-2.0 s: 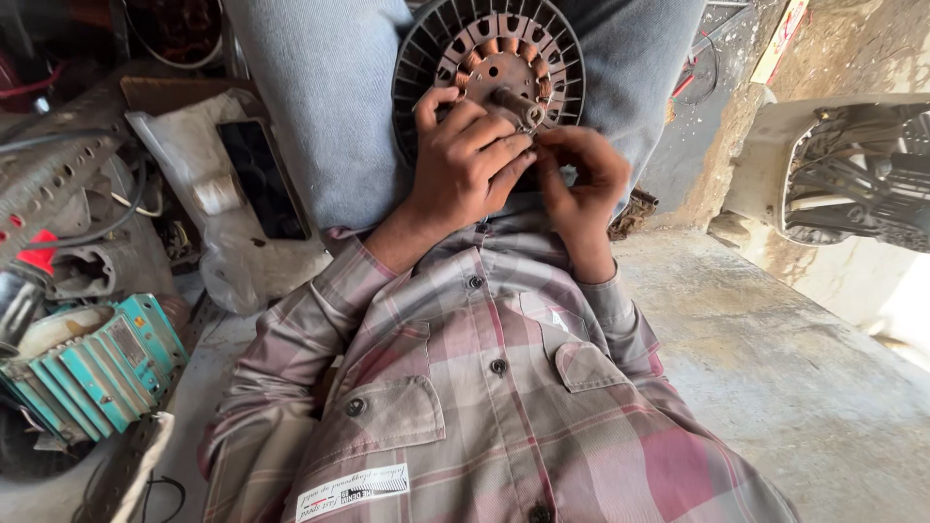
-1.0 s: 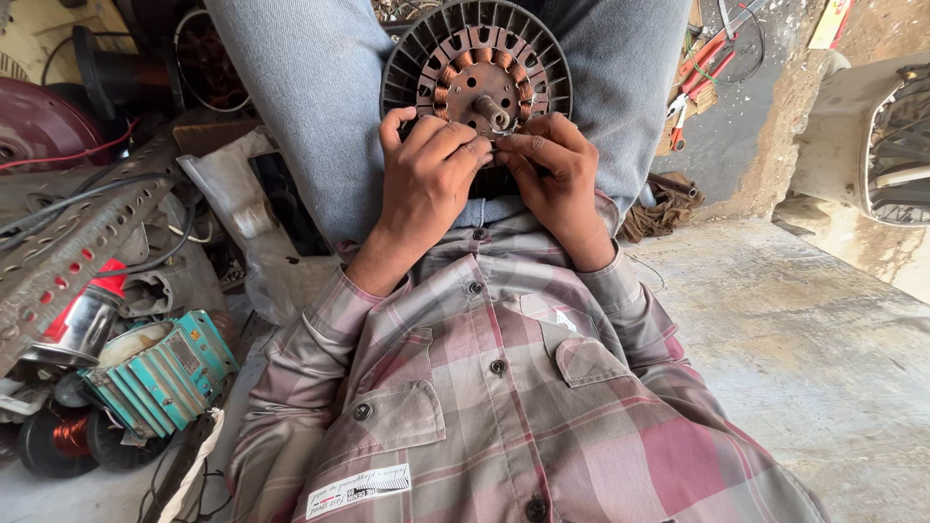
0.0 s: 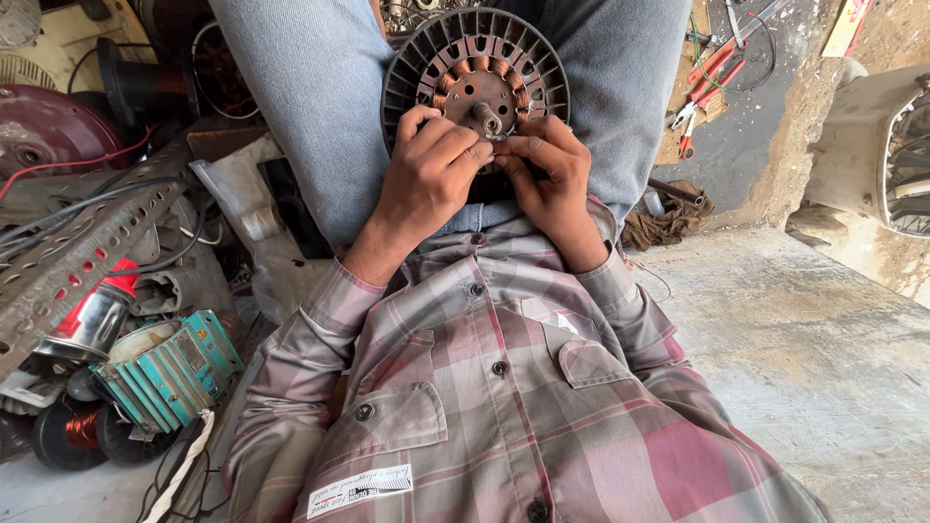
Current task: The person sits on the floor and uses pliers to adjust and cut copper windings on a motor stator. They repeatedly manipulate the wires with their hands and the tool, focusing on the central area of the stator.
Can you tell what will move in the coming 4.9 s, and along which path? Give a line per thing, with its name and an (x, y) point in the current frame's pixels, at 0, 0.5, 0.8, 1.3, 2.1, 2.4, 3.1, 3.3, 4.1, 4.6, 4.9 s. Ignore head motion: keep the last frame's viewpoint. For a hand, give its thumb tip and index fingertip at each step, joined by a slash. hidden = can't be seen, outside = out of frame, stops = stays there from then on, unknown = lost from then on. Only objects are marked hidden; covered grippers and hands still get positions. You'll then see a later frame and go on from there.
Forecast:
left hand: (485, 153)/(485, 146) (497, 154)/(485, 147) (505, 161)/(497, 162) (482, 147)/(475, 147) (487, 143)/(478, 156) (491, 143)/(484, 152) (481, 151)/(475, 152) (481, 154)/(475, 154) (197, 131)/(192, 123) (385, 144)/(369, 126) (473, 134)/(462, 119)
right hand: (498, 158)/(502, 146) (502, 156)/(504, 148) (506, 147)/(510, 138) (511, 147)/(507, 137) (497, 142)/(501, 130) (505, 137)/(507, 126) (504, 148)/(505, 134) (504, 148)/(507, 136) (524, 153)/(526, 146) (567, 178)/(576, 168) (567, 159)/(574, 132)

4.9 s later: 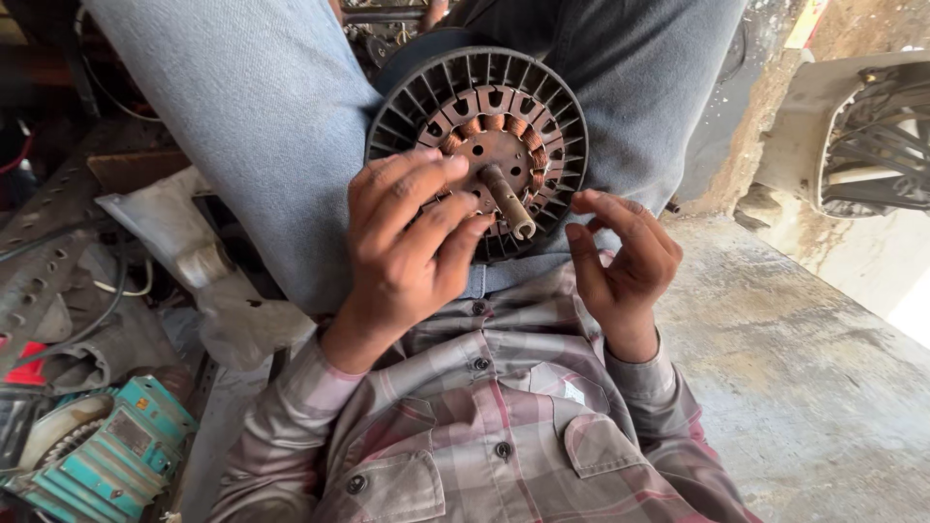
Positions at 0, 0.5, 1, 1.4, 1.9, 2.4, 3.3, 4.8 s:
left hand: (485, 216)/(470, 194) (511, 221)/(483, 186) (495, 209)/(475, 182) (484, 201)/(478, 177) (496, 207)/(483, 183) (497, 215)/(482, 205) (493, 197)/(483, 193) (475, 199)/(475, 199)
right hand: (579, 224)/(591, 200) (566, 199)/(575, 179) (530, 205)/(531, 186) (520, 208)/(517, 192) (496, 216)/(500, 197) (494, 207)/(497, 192) (495, 190)/(498, 178) (504, 194)/(507, 185)

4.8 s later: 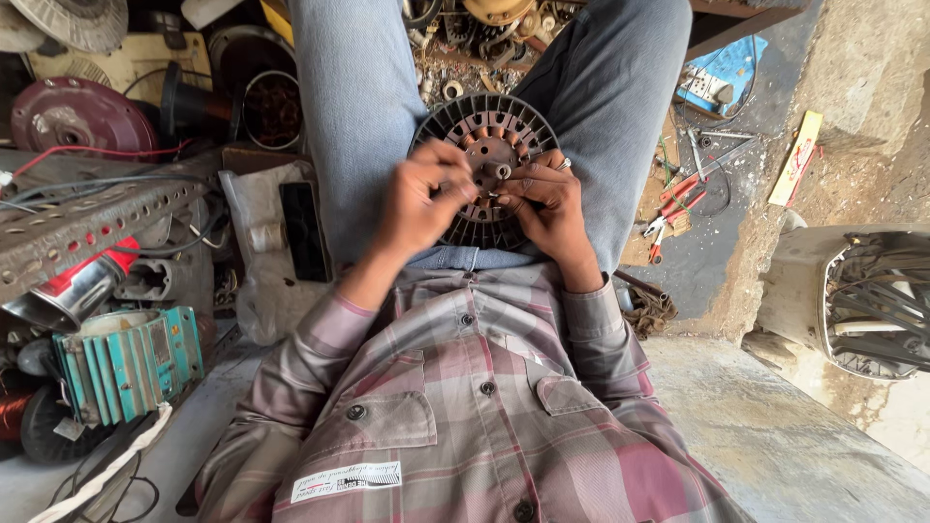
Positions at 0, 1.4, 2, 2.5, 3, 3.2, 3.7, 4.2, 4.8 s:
left hand: (476, 188)/(476, 188) (497, 203)/(493, 197) (497, 197)/(487, 202) (500, 181)/(493, 179) (506, 179)/(496, 178) (505, 179)/(493, 177) (504, 182)/(493, 187) (504, 176)/(493, 179) (497, 185)/(486, 175)
right hand: (498, 196)/(501, 188) (503, 201)/(504, 192) (508, 190)/(509, 189) (502, 177)/(504, 168) (504, 177)/(505, 166) (503, 176)/(504, 167) (502, 179)/(503, 170) (501, 180)/(500, 166) (502, 189)/(500, 183)

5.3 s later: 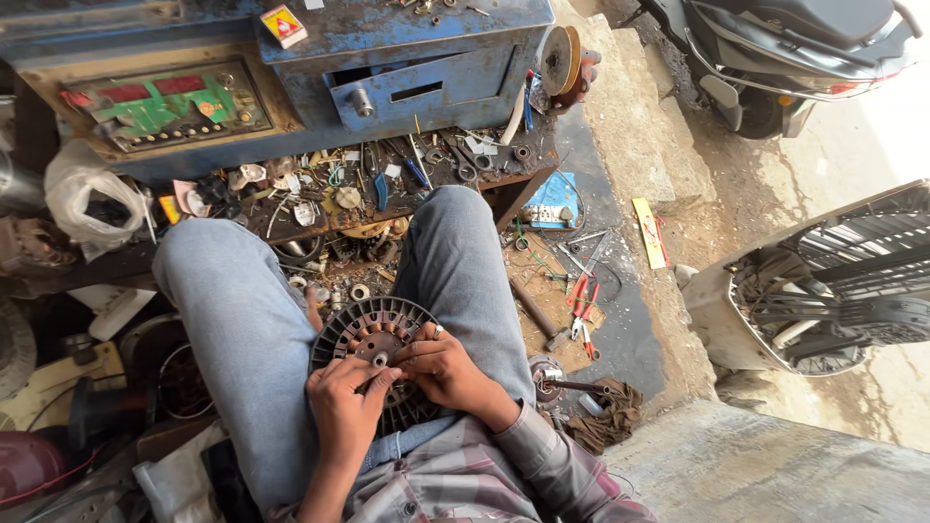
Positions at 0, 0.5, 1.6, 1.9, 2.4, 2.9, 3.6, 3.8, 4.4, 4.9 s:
left hand: (398, 371)/(381, 369) (401, 370)/(387, 369) (406, 366)/(393, 349) (407, 370)/(394, 355) (405, 369)/(389, 348) (404, 380)/(392, 375) (393, 387)/(393, 370) (401, 382)/(394, 375) (403, 380)/(399, 385) (401, 381)/(398, 383)

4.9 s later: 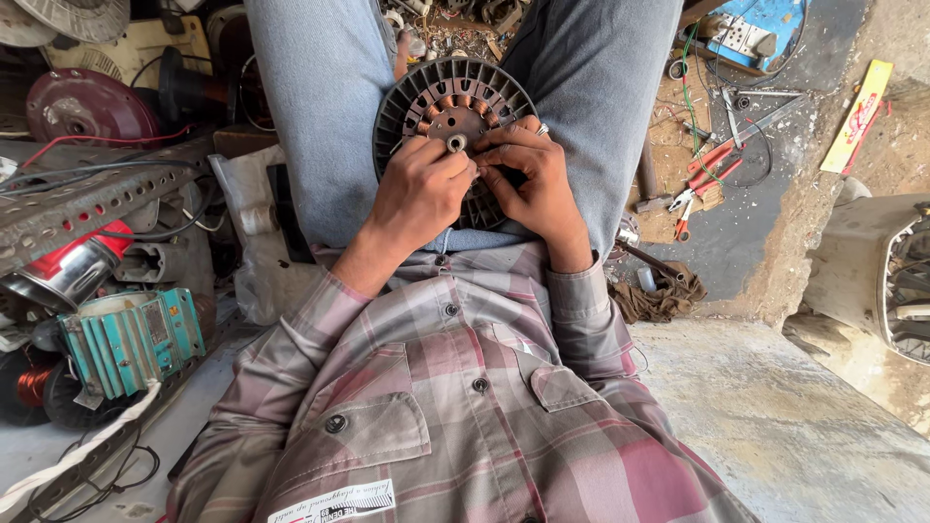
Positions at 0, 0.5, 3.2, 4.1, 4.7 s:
left hand: (471, 169)/(467, 170) (464, 171)/(463, 163) (487, 170)/(487, 165) (470, 174)/(469, 187) (473, 175)/(473, 186)

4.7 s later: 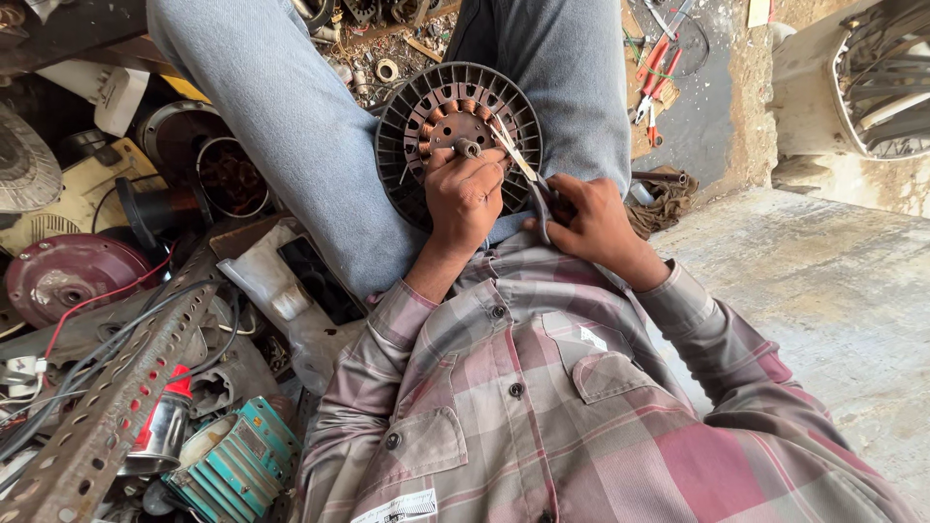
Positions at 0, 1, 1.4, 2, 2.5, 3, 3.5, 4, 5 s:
black-handled metal scissors: (530, 174) (530, 179) (528, 179) (520, 182) (517, 184) (515, 184) (515, 195) (539, 178) (522, 185)
left hand: (500, 159)/(505, 168) (503, 164)/(501, 177) (503, 162)/(497, 175) (503, 166)/(495, 183) (488, 164)/(486, 185) (484, 169)/(486, 185) (484, 169)/(488, 181) (505, 164)/(482, 192) (501, 163)/(488, 184)
right hand: (527, 223)/(554, 204) (519, 214)/(554, 204) (515, 229)/(552, 207) (507, 234)/(547, 214) (505, 246)/(553, 217) (501, 244)/(549, 216) (500, 248)/(546, 216) (520, 238)/(564, 192) (507, 243)/(553, 215)

